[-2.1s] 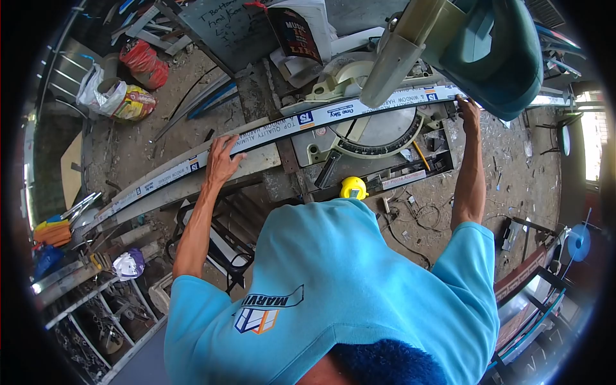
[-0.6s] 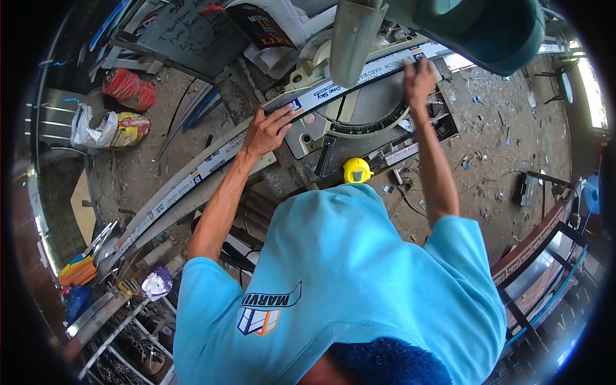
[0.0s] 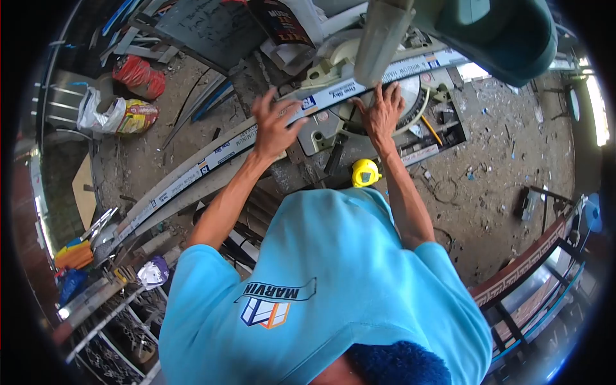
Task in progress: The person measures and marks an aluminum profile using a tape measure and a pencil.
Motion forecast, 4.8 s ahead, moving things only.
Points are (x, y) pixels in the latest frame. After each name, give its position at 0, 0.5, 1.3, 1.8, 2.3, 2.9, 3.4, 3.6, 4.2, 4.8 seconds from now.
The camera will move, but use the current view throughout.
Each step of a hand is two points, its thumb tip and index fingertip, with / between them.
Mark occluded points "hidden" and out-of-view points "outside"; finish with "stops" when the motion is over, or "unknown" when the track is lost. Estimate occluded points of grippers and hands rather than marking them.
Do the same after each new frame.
long aluminum profile with printed white film: (269, 125) (239, 142) (268, 127) (257, 128) (245, 150) (252, 152) (251, 153) stops
teal miter saw head with blade guard: (452, 34) (452, 34) (452, 34) (452, 34) (387, 63) (370, 112) (363, 93) (361, 81) (349, 58) (345, 48)
left hand: (299, 126)/(295, 105) (224, 165)/(209, 150) (327, 109)/(336, 98) (326, 111)/(336, 98) (329, 114)/(340, 100) (331, 116)/(337, 98) (329, 115)/(336, 97) (331, 115)/(334, 98) (330, 114)/(337, 95) (325, 111)/(333, 95)
right hand: (352, 101)/(379, 77) (344, 104)/(378, 77) (363, 96)/(378, 76) (537, 91)/(533, 87) (443, 92)/(506, 77) (399, 215)/(449, 188) (397, 173)/(444, 149) (391, 143)/(435, 121) (392, 89)/(432, 50) (382, 62)/(412, 35)

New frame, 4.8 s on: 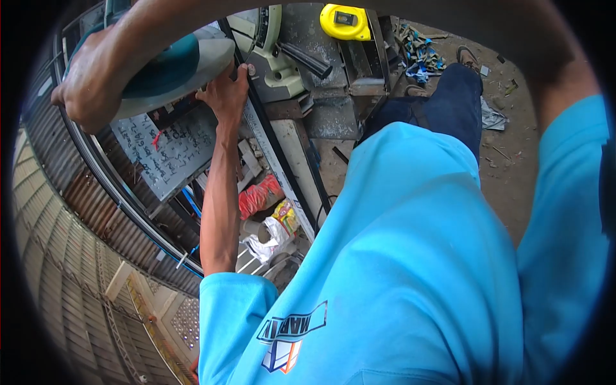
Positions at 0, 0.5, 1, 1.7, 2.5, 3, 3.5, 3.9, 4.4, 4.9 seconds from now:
long aluminum profile with printed white film: (277, 164) (279, 162) (277, 162) (278, 171) (275, 167) (276, 168) (254, 211) (241, 230) (245, 234) (257, 205)
teal miter saw head with blade guard: (159, 72) (153, 72) (152, 73) (153, 71) (160, 69) (152, 70) (158, 81) (102, 94) (123, 62) (132, 34)
left hand: (244, 70)/(230, 59) (245, 67)/(232, 56) (245, 67)/(231, 56) (245, 65)/(229, 53) (246, 68)/(229, 58) (245, 66)/(230, 57) (241, 65)/(230, 61) (229, 70)/(233, 65) (226, 72)/(231, 65) (250, 63)/(239, 51)
right hand: (85, 122)/(73, 104) (93, 94)/(84, 74) (101, 82)/(93, 60) (113, 78)/(104, 52) (129, 58)/(122, 29) (154, 32)/(150, 0) (78, 123)/(64, 80) (28, 177)/(55, 132) (53, 118)/(88, 93) (87, 83)/(85, 52)

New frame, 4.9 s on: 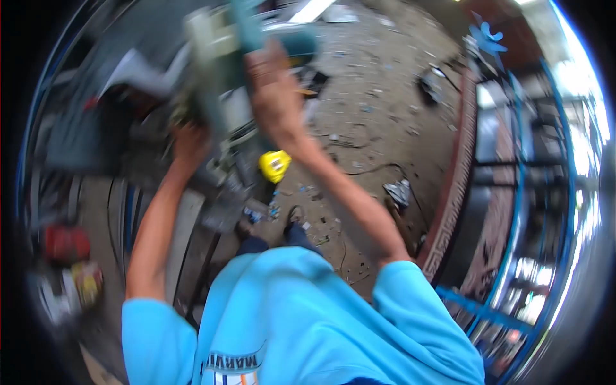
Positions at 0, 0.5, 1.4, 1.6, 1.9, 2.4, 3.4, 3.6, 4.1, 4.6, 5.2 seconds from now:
long aluminum profile with printed white film: (166, 245) (151, 245) (151, 225) (155, 232) (158, 221) (154, 264) (158, 322) stops
short mitered aluminum piece with printed film: hidden hidden hidden hidden (256, 55) (253, 53) (285, 128) (249, 146) (201, 164) (175, 179) (95, 257)
teal miter saw head with blade guard: (245, 63) (253, 54) (247, 72) (242, 27) outside outside stops
left hand: (203, 138)/(205, 122) (202, 137)/(203, 119) (205, 136)/(205, 122) (206, 148)/(205, 130) (197, 169)/(194, 147) (187, 183)/(175, 162) (196, 208)/(178, 198) (243, 180)/(229, 161) (189, 219)/(172, 200) (153, 260)/(120, 217) (91, 292)/(77, 281)
right hand: (252, 65)/(264, 44) (262, 63)/(273, 48) (259, 106)/(271, 80) outside outside (308, 32)/(304, 19) (286, 149)/(285, 122) (275, 188)/(269, 165) (221, 220)/(210, 199) (201, 255)/(166, 245) (171, 226)/(165, 218)

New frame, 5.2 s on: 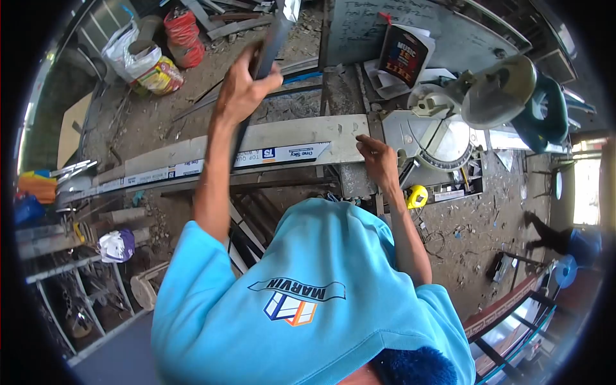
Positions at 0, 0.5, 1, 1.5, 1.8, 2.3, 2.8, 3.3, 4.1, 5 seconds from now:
long aluminum profile with printed white film: (193, 167) (196, 168) (211, 165) (199, 162) (202, 159) (227, 146) stops
short mitered aluminum piece with printed film: (260, 72) (229, 163) (195, 167) (169, 165) (179, 160) (339, 130) (388, 129) (383, 124) (377, 129) (382, 125)
thin gray metal strip: hidden hidden hidden (364, 148) (375, 146) (382, 142) hidden hidden hidden hidden
left hand: (284, 76)/(272, 54) (234, 171)/(225, 153) (205, 176)/(194, 154) (177, 177)/(167, 151) (189, 178)/(182, 152) (362, 147)/(389, 112) (422, 147)/(435, 132) (407, 141)/(417, 131) (404, 145)/(418, 140) (407, 138)/(415, 129)
right hand: (360, 146)/(359, 136) (334, 145)/(328, 139) (359, 139)/(354, 135) (410, 149)/(407, 146) (433, 147)/(434, 146) (417, 159)/(424, 145) (433, 164)/(446, 154) (421, 144)/(434, 134) (435, 128)/(434, 135) (423, 134)/(424, 135)

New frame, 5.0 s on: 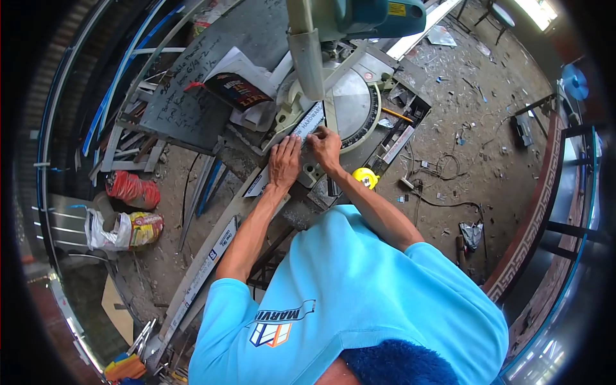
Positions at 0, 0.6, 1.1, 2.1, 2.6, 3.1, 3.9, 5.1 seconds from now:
short mitered aluminum piece with printed film: (292, 144) (286, 149) (285, 154) (283, 155) stops
teal miter saw head with blade guard: (342, 24) (342, 24) (343, 88) (344, 86) (339, 101) (336, 106) (338, 79) (341, 100)
right hand: (311, 133)/(314, 131) outside (338, 63)/(358, 65) (344, 17)/(345, 41) (364, 80)/(354, 102) (361, 88)/(354, 111) (344, 27)/(349, 63) (363, 86)/(357, 109)

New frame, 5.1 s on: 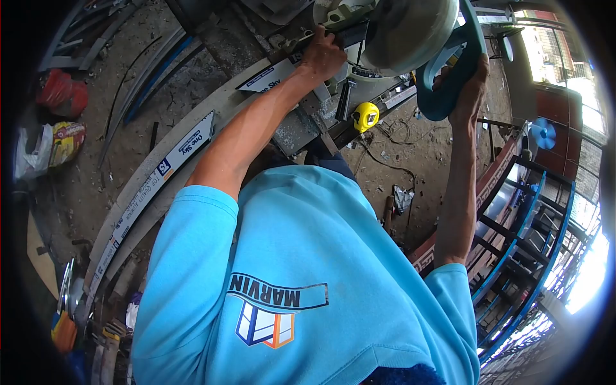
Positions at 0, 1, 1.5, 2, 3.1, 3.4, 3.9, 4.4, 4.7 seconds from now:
short mitered aluminum piece with printed film: (300, 60) (298, 75) (286, 72) (308, 74) (255, 335) (235, 266) (248, 205) (242, 182) (247, 187)
teal miter saw head with blade guard: (433, 43) outside outside outside outside stops
black mitered aluminum piece: hidden hidden hidden hidden (238, 258) (238, 258) (234, 252) (237, 273) (251, 337)
left hand: (333, 54)/(334, 48) (306, 89)/(316, 62) (261, 105)/(256, 73) (261, 118)/(245, 102) (275, 331)/(267, 318) (261, 270)/(255, 264) (243, 249)/(235, 256) (251, 283)/(243, 283) (260, 340)/(255, 341)

